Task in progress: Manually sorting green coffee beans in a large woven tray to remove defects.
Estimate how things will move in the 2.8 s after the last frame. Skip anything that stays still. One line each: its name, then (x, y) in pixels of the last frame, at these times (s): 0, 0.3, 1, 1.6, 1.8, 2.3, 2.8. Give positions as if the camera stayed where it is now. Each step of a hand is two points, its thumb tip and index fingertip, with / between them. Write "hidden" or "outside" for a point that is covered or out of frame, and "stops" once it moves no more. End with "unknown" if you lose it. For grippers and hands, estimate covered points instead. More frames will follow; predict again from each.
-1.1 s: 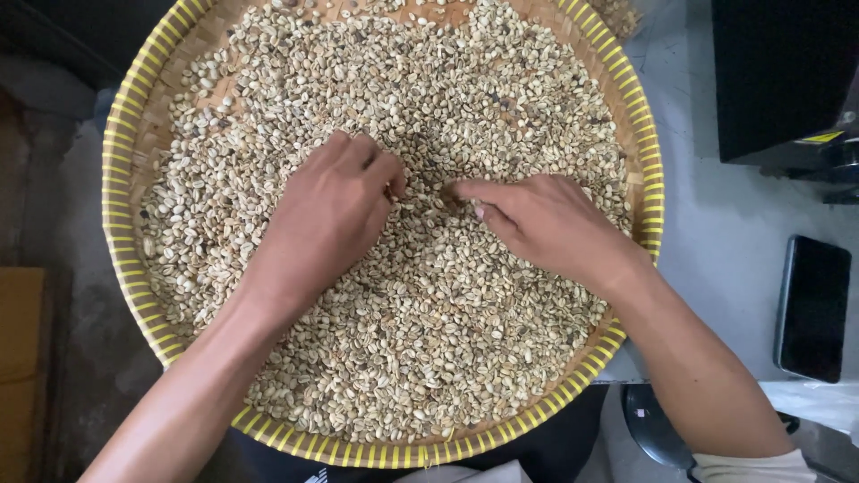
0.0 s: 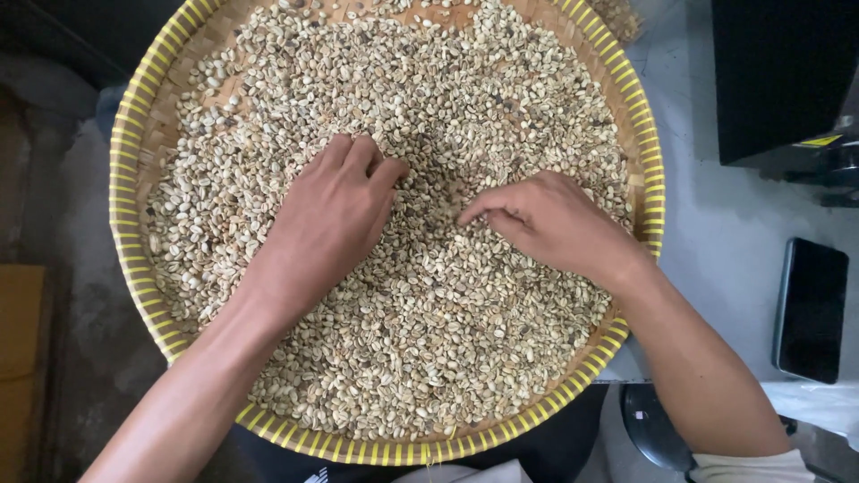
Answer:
left hand: (389, 188)/(390, 161) (405, 202)/(418, 189) (433, 226)/(419, 191) (396, 204)/(410, 184) (375, 177)/(392, 158) (419, 220)/(427, 208) (412, 215)/(425, 189)
right hand: (500, 216)/(467, 213) (514, 190)/(487, 192) (506, 195)/(487, 174) (492, 216)/(467, 198) (503, 206)/(479, 188) (503, 199)/(474, 180) (505, 206)/(476, 189)

